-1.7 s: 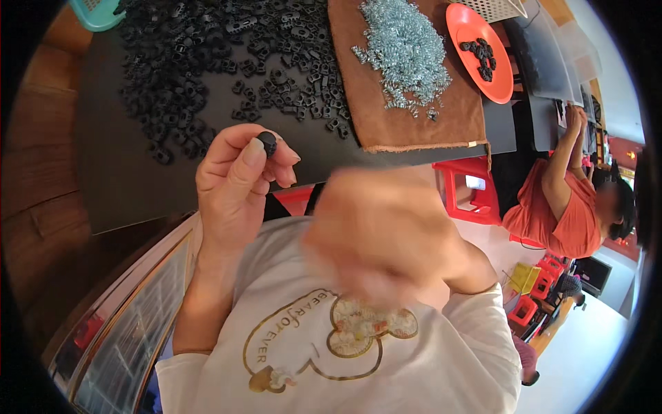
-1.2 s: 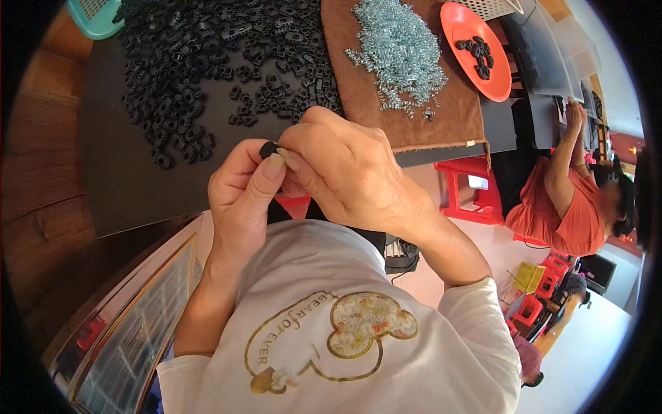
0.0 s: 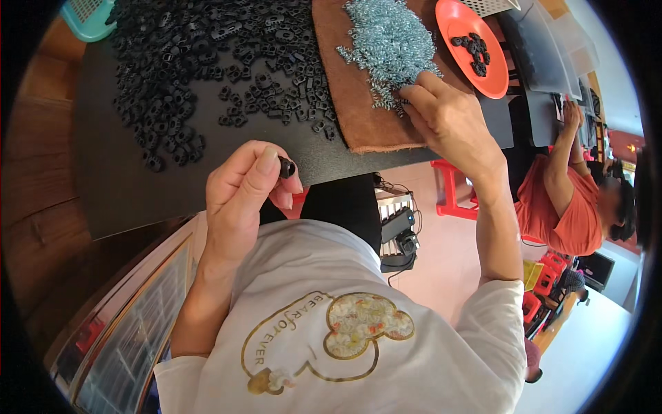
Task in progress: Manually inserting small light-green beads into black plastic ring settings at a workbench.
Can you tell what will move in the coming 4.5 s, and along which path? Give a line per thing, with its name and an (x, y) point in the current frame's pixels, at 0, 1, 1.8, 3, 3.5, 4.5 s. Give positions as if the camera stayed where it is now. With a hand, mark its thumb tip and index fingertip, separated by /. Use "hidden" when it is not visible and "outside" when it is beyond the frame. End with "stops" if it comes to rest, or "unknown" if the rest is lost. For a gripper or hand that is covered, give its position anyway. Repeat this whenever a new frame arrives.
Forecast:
black plastic ring housing: (286, 168) (258, 140) (246, 140) (264, 159) (255, 153) (260, 151)
left hand: (269, 154)/(291, 169) (236, 126)/(266, 151) (223, 126)/(255, 148) (243, 148)/(268, 164) (233, 142)/(262, 161) (231, 138)/(265, 152)
right hand: (417, 107)/(413, 96) (323, 101)/(324, 96) (264, 146)/(261, 133) (221, 96)/(216, 90) (222, 98)/(218, 91) (281, 144)/(281, 144)

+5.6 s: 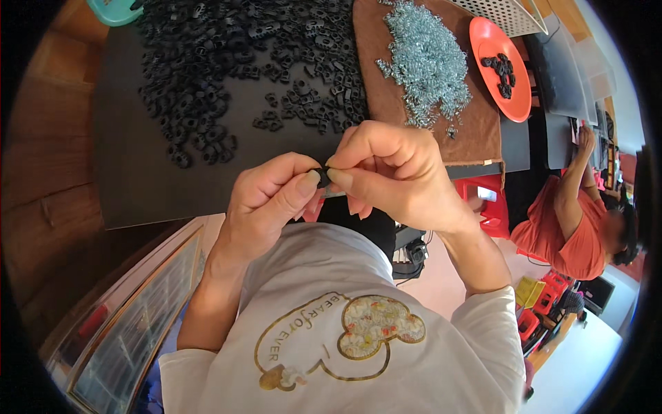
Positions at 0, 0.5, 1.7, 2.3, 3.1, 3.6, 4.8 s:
black plastic ring housing: (320, 177) (320, 161) (415, 138) hidden hidden hidden hidden
small black plastic insert: (327, 174) (327, 155) hidden hidden hidden hidden hidden
left hand: (312, 176)/(328, 184) (312, 165)/(328, 169) (325, 178)/(339, 182) (332, 179)/(344, 187) (336, 182)/(342, 191) (335, 181)/(342, 191) (274, 140)/(312, 139)
right hand: (339, 180)/(340, 177) (339, 161)/(333, 156) (408, 152)/(429, 120) (423, 90)/(424, 74) (265, 83)/(263, 71) (262, 64)/(257, 49) (319, 157)/(308, 126)

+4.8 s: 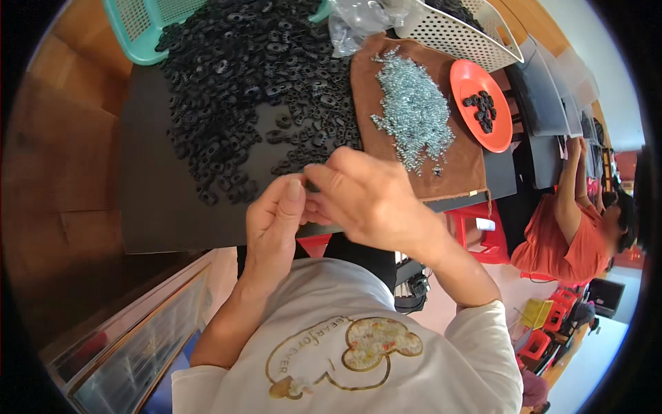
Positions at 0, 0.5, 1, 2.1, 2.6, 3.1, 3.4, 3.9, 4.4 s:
black plastic ring housing: hidden (336, 191) (345, 201) (338, 209) (331, 213) (334, 207) (332, 209) (331, 212) (321, 208)
left hand: (294, 183)/(322, 183) (317, 181)/(338, 177) (328, 192)/(341, 190) (331, 200)/(340, 202) (325, 208)/(337, 208) (327, 208)/(335, 201) (322, 210)/(334, 202) (314, 207)/(327, 201) (304, 208)/(320, 205)
right hand: (328, 196)/(320, 172) (346, 206)/(340, 167) (349, 215)/(346, 181) (437, 174)/(434, 165) (433, 167)/(438, 166) (367, 193)/(360, 191) (355, 198)/(345, 198) (341, 221)/(331, 201) (327, 219)/(323, 205)

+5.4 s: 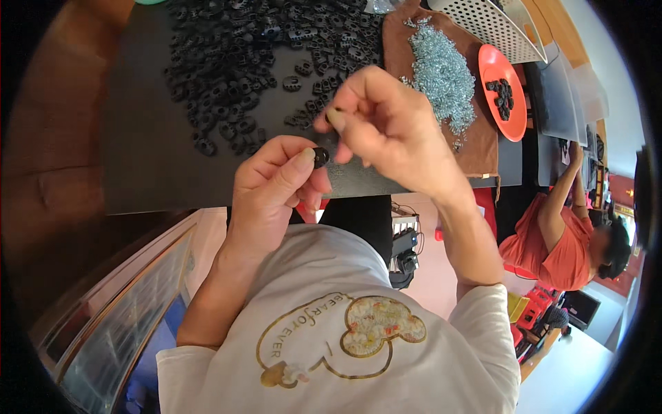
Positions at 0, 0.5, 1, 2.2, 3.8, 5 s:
black plastic ring housing: (320, 156) (336, 161) (345, 164) (355, 170) hidden (511, 117)
small black plastic insert: (331, 116) (363, 159) (359, 164) (360, 171) hidden hidden
left hand: (304, 154)/(320, 156) (321, 156)/(332, 156) (332, 158)/(344, 160) (345, 164)/(351, 174) (357, 171)/(364, 183) (355, 180)/(363, 193)
right hand: (341, 116)/(346, 113) (373, 163)/(371, 153) (369, 165)/(371, 163) (375, 170)/(380, 175) (356, 197)/(376, 182) (516, 118)/(516, 113)

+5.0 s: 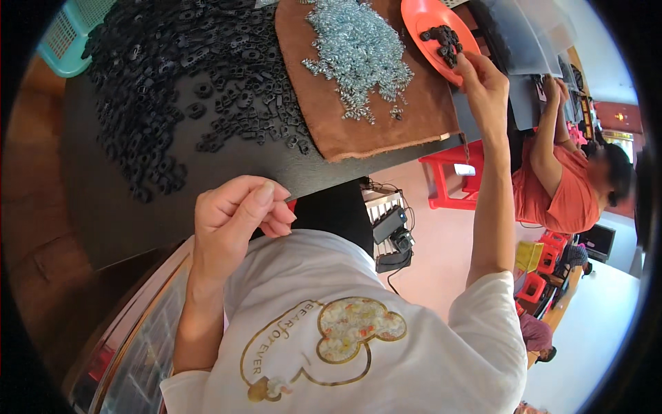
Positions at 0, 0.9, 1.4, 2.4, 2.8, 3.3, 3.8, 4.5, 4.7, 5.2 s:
black plastic ring housing: (195, 110) (192, 112) (227, 109) (257, 180) (262, 187) (262, 186) (259, 184) (263, 180) stops
left hand: (266, 188)/(284, 196) (285, 195)/(294, 204) (249, 176)/(272, 181) (234, 174)/(265, 175) (243, 181)/(266, 188) (243, 180)/(265, 188) (240, 180)/(264, 186) (245, 176)/(267, 184) stops
right hand: (459, 59)/(460, 54) (206, 115)/(205, 105) (235, 121)/(236, 104) (273, 192)/(261, 165) (400, 112)/(398, 106) (396, 105)/(394, 98) (394, 99)/(393, 89) (393, 95)/(398, 88) stops

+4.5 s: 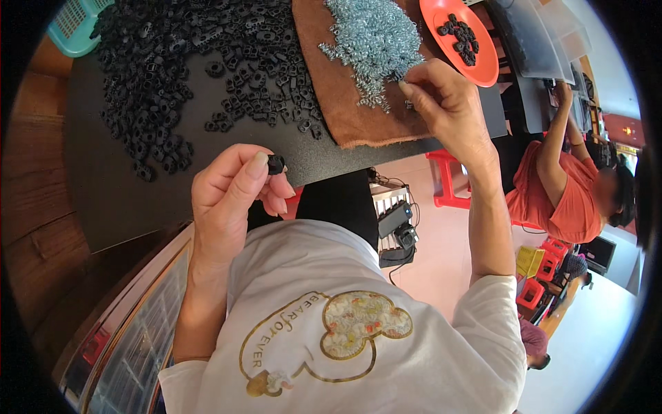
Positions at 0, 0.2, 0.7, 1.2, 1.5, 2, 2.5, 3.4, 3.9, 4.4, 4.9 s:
black plastic ring housing: (275, 164) (275, 164) (275, 164) (274, 163) (274, 163) (273, 164) (268, 160) (260, 154) (241, 144) (147, 172) (165, 179)
small metal spring: hidden hidden hidden hidden hidden hidden hidden (411, 96) (317, 122) (221, 162) hidden
right hand: (411, 88)/(416, 81) (410, 89)/(418, 86) (413, 86)/(416, 83) (413, 92)/(416, 92) (415, 96)/(414, 87) (428, 89)/(425, 78) (443, 95)/(439, 84) (420, 103)/(417, 93) (291, 105)/(295, 104) (290, 141)/(278, 130) (243, 170)/(239, 160)

